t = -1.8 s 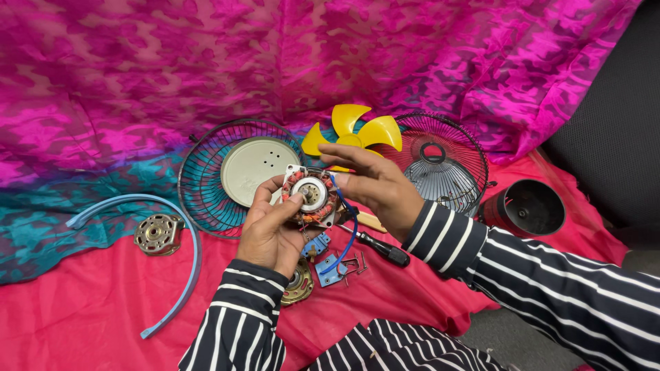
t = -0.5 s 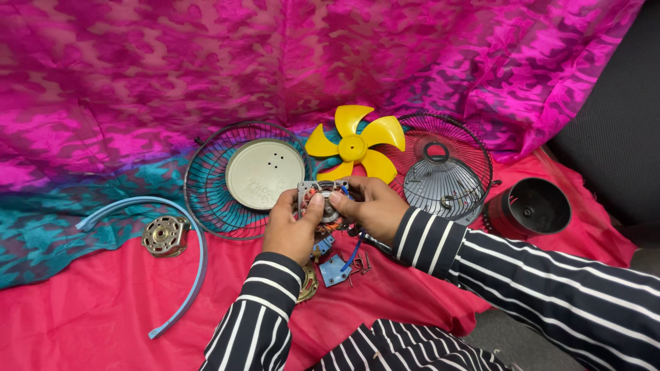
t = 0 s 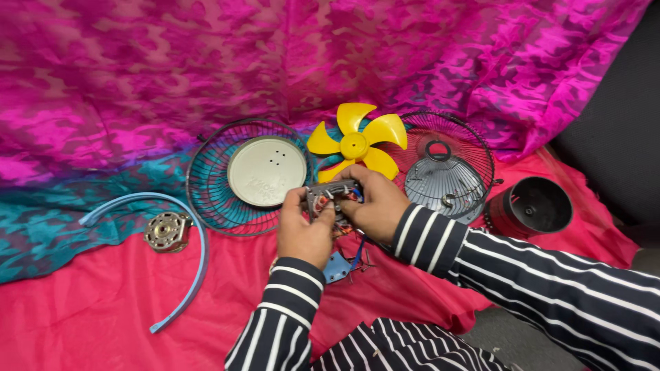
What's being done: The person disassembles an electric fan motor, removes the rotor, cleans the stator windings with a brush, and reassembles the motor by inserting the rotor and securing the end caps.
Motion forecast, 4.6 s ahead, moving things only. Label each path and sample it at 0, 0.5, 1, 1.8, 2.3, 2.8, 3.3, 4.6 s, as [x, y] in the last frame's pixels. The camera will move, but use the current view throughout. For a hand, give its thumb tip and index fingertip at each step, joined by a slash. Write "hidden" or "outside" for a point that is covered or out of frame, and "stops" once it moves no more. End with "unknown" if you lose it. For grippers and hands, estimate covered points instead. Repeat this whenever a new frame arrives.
fan motor stator with rotor and blue wire: [330, 204] [323, 213] [323, 213] [324, 210] [329, 220] [326, 224] [321, 229] [257, 250]
left hand: [333, 201]/[319, 188] [307, 202]/[318, 200] [298, 193]/[320, 200] [303, 191]/[311, 190] [306, 189]/[314, 201] [277, 180]/[313, 200] [285, 179]/[305, 200] [229, 239]/[254, 232]
right hand: [340, 205]/[335, 189] [331, 199]/[323, 200] [335, 204]/[320, 192] [338, 185]/[317, 188] [343, 209]/[335, 187] [343, 212]/[334, 191] [338, 216]/[324, 192] [285, 214]/[297, 184]

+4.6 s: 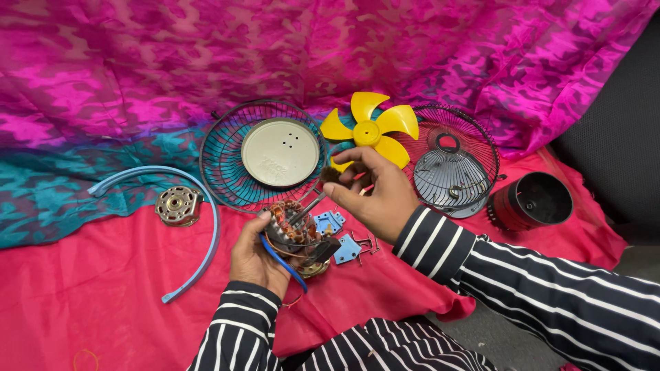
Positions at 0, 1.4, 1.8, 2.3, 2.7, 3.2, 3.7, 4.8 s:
fan motor stator with rotor and blue wire: [290, 228] [260, 230] [256, 233] [290, 221] [303, 206] [315, 198] [314, 190] [306, 217]
left hand: [263, 215]/[285, 209] [243, 201]/[264, 196] [232, 207]/[268, 199] [261, 200]/[278, 207] [292, 238]/[287, 203] [274, 222]/[257, 182] [313, 250]/[310, 248] [249, 198]/[249, 204]
right hand: [326, 190]/[335, 162] [276, 218]/[294, 229] [299, 195]/[286, 197] [304, 211]/[304, 208] [320, 204]/[318, 194] [332, 196]/[328, 195] [328, 190]/[325, 185] [317, 209]/[312, 213]

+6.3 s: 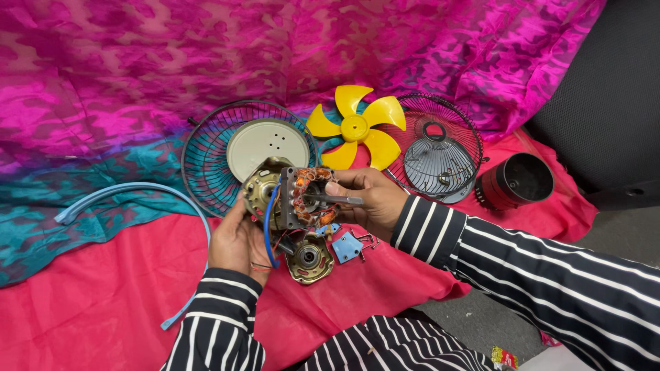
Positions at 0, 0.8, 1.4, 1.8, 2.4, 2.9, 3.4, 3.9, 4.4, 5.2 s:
fan motor stator with rotor and blue wire: [308, 198] [318, 202] [321, 199] [329, 204] [333, 202] [339, 206] stops
brass-colored motor end cap: [266, 190] [291, 199] [296, 204] [304, 211] [313, 216] [318, 216] [320, 220] [319, 226] stops
left hand: [243, 194]/[267, 176] [285, 196]/[302, 176] [279, 201]/[298, 202] [285, 198]/[309, 202] [310, 213]/[305, 188] [302, 215]/[308, 197] [338, 240]/[318, 199] [256, 179]/[261, 191] [271, 198]/[246, 227] [302, 204]/[295, 201]
right hand: [331, 184]/[311, 189] [342, 193]/[330, 193] [333, 201]/[340, 202] [345, 222]/[323, 206] [342, 202]/[329, 177] [346, 211]/[332, 184] [354, 201]/[338, 185] [353, 206]/[336, 188] [349, 204]/[335, 198] [352, 202]/[336, 197]

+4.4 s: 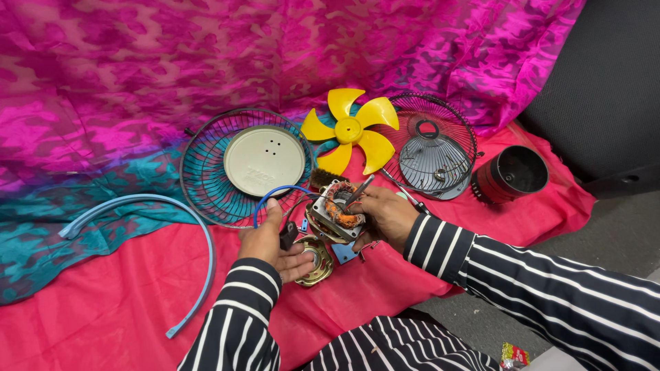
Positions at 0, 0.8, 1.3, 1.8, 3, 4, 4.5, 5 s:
fan motor stator with rotor and blue wire: [341, 208] [343, 206] [340, 211] [341, 207] [343, 203] [328, 214] [339, 210] [339, 216]
brass-colored motor end cap: [322, 227] [324, 226] [321, 230] [324, 226] [323, 216] [321, 240] [329, 243] [338, 245]
left hand: [274, 200]/[251, 229] [305, 205]/[298, 203] [298, 196]/[288, 192] [279, 204]/[264, 203] [343, 212]/[316, 190] [313, 206]/[320, 219] [337, 206]/[329, 204] [330, 204]/[330, 209]

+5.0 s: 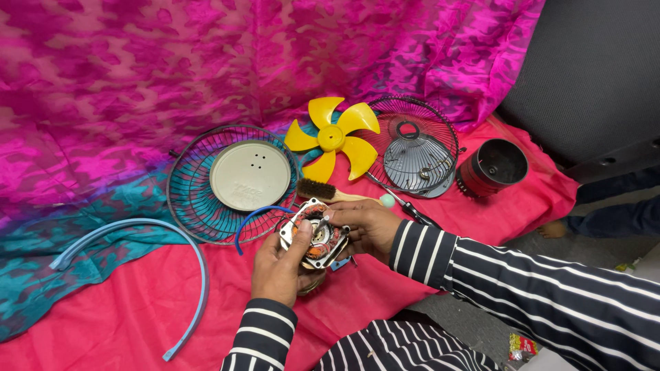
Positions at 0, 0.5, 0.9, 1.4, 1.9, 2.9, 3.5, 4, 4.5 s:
fan motor stator with rotor and blue wire: [315, 234] [317, 237] [322, 244] [326, 247] [321, 237] [325, 237] [276, 269] [252, 283] [250, 295]
brass-colored motor end cap: [316, 264] [316, 268] [329, 273] [334, 275] [333, 262] [328, 265] [279, 287] [257, 306] [256, 317]
left hand: [304, 224]/[306, 227] [300, 216]/[306, 233] [314, 212]/[318, 238] [316, 216]/[319, 243] [314, 208]/[317, 236] [319, 205]/[318, 231] [275, 247]/[280, 262] [232, 264]/[253, 270] [232, 276]/[250, 280]
right hand: [330, 214]/[316, 217] [332, 228]/[316, 216] [336, 229]/[321, 227] [337, 220]/[322, 230] [332, 216]/[320, 228] [333, 210]/[322, 230] [361, 217]/[369, 203] [387, 235]/[391, 215] [373, 238]/[373, 230]

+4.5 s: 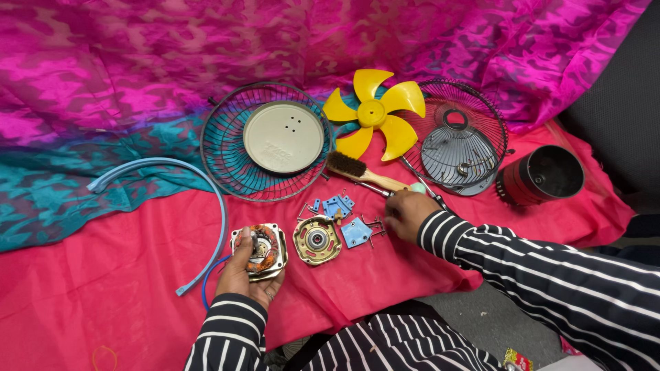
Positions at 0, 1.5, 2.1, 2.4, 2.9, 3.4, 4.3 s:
fan motor stator with rotor and blue wire: [259, 253] [297, 233] [256, 246] [242, 248] [267, 229] [299, 220] [312, 217]
brass-colored motor end cap: [261, 274] [303, 256] [261, 270] [246, 273] hidden hidden hidden
brass-colored motor end cap with bearing: [317, 240] [317, 240] [331, 241] [323, 202] [299, 208] [337, 208] [357, 203]
left hand: [244, 232]/[261, 239] [278, 222]/[294, 222] [235, 235]/[255, 237] [219, 240]/[239, 237] [234, 215]/[266, 213] [278, 208]/[293, 206] [291, 200]/[311, 201]
right hand: [389, 223]/[391, 214] [397, 200]/[393, 188] [355, 251]/[344, 244] [342, 193]/[334, 198] [330, 189]/[310, 186] [341, 179]/[324, 176] [361, 245]/[343, 158]

